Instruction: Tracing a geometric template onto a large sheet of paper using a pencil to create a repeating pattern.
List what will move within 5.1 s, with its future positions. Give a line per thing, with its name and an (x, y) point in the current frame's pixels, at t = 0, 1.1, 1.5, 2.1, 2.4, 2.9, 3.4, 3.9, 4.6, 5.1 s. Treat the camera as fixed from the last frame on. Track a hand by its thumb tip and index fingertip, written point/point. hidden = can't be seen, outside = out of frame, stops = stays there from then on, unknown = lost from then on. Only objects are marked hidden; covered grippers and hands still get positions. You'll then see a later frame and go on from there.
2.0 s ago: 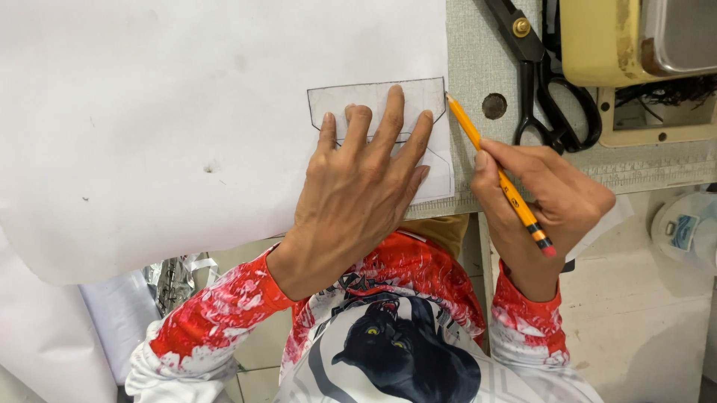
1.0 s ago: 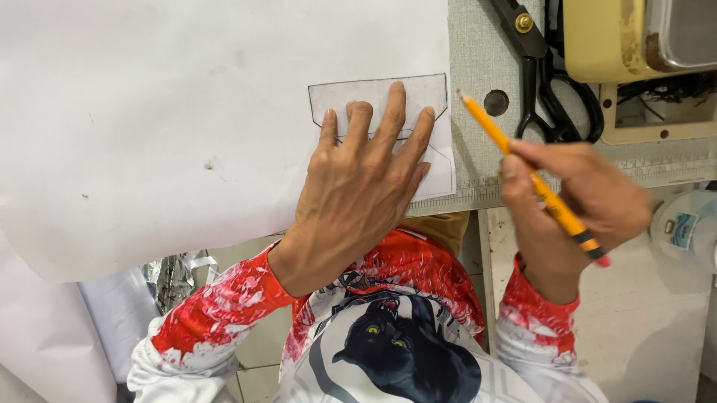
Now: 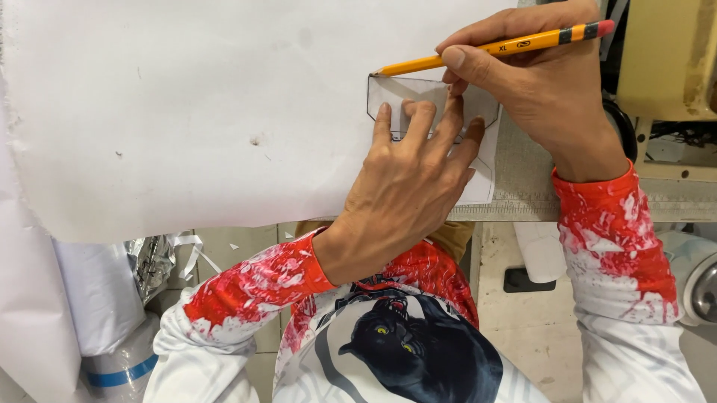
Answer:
yellow pencil with red eraser: (494, 49) (603, 67) (624, 73) (634, 76) (605, 78) (582, 46) (537, 47) (490, 39) (514, 106) (486, 118)
left hand: (453, 161)/(473, 114) (467, 165)/(478, 112) (467, 165)/(480, 115) (467, 167)/(477, 115) (459, 160)/(475, 111) (459, 162)/(477, 111) (461, 163)/(477, 111) (459, 158)/(472, 112) (443, 141)/(460, 116) (416, 125)/(462, 81)
right hand: (441, 47)/(441, 45) (553, 86)/(527, 82) (562, 81)/(544, 91) (556, 62)/(549, 79) (523, 58)/(525, 77) (504, 32)/(507, 45) (470, 43)/(475, 44) (434, 37)/(435, 39) (482, 113)/(481, 101) (481, 130)/(461, 118)

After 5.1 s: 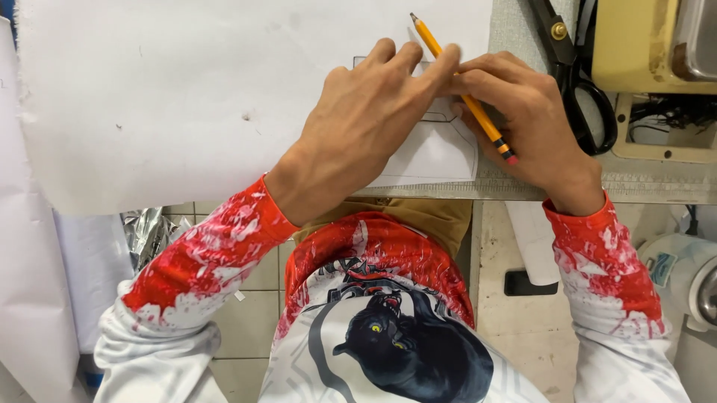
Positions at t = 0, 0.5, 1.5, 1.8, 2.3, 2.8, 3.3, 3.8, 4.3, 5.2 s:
yellow pencil with red eraser: (464, 90) (626, 142) (604, 79) (593, 91) (597, 91) (500, 93) (450, 115) (408, 124) (335, 104) (311, 128)
left hand: (402, 105)/(442, 57) (413, 123)/(441, 96) (419, 129)/(429, 106) (421, 133)/(433, 105) (417, 134)/(432, 105) (421, 130)/(441, 102) (403, 100)/(447, 46) (380, 105)/(401, 92) (370, 73)/(364, 72) (341, 97)/(344, 69)
right hand: (460, 102)/(440, 89) (602, 129)/(585, 111) (565, 69)/(543, 80) (548, 82)/(528, 94) (550, 82)/(533, 92) (476, 81)/(481, 76) (443, 103)/(432, 102) (441, 107)/(431, 105) (437, 100)/(385, 104) (436, 93)/(368, 96)

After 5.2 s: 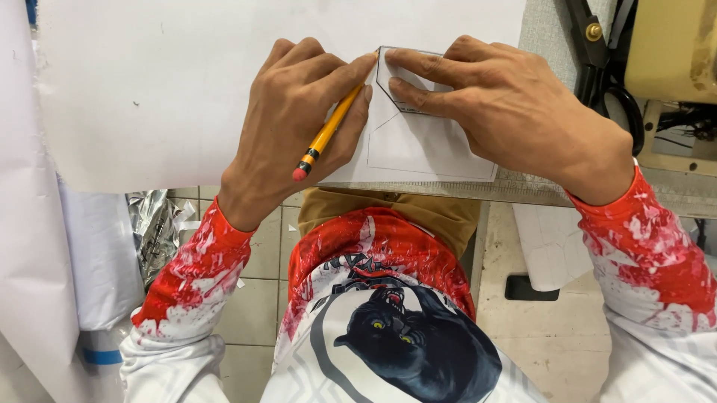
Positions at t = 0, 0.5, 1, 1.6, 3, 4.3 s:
yellow pencil with red eraser: (337, 116) (342, 134) (345, 122) (339, 137) (349, 156) (347, 151)
left hand: (371, 86)/(376, 57) (368, 99)/(376, 71) (369, 89)/(378, 65) (372, 110)/(373, 106) (382, 122)/(384, 117) (383, 124)/(390, 115)
right hand: (466, 89)/(396, 88) (466, 91)/(392, 88) (468, 92)/(394, 90) (465, 94)/(395, 89) (462, 102)/(393, 88) (461, 100)/(393, 89)

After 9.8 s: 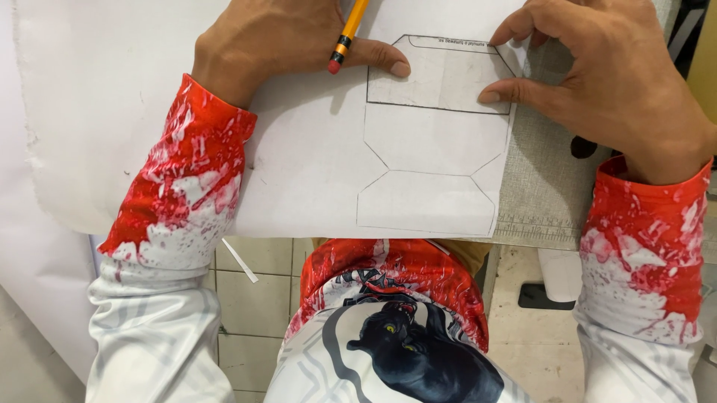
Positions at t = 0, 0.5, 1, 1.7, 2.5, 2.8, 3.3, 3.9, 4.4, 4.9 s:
yellow pencil with red eraser: hidden hidden (416, 59) (471, 66) (531, 147) (531, 147) (531, 147) (694, 51) (622, 90) (619, 87)
right hand: (483, 97)/(510, 44) (487, 94)/(508, 47) (484, 93)/(502, 46) (483, 92)/(468, 40) (538, 149)/(514, 105) (533, 144)/(504, 103) (542, 149)/(520, 113) (631, 45)/(610, 37) (554, 59)/(544, 52) (551, 60)/(539, 56)

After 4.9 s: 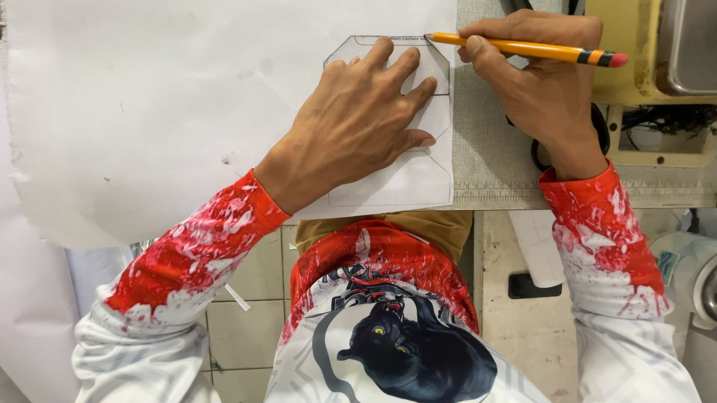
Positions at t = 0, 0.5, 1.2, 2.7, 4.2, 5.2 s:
yellow pencil with red eraser: (527, 49) (550, 80) (547, 84) (553, 128) outside outside
right hand: (472, 36)/(462, 34) (491, 56)/(482, 60) (492, 61)/(481, 60) (504, 88)/(501, 79) (397, 1)/(391, 3) outside

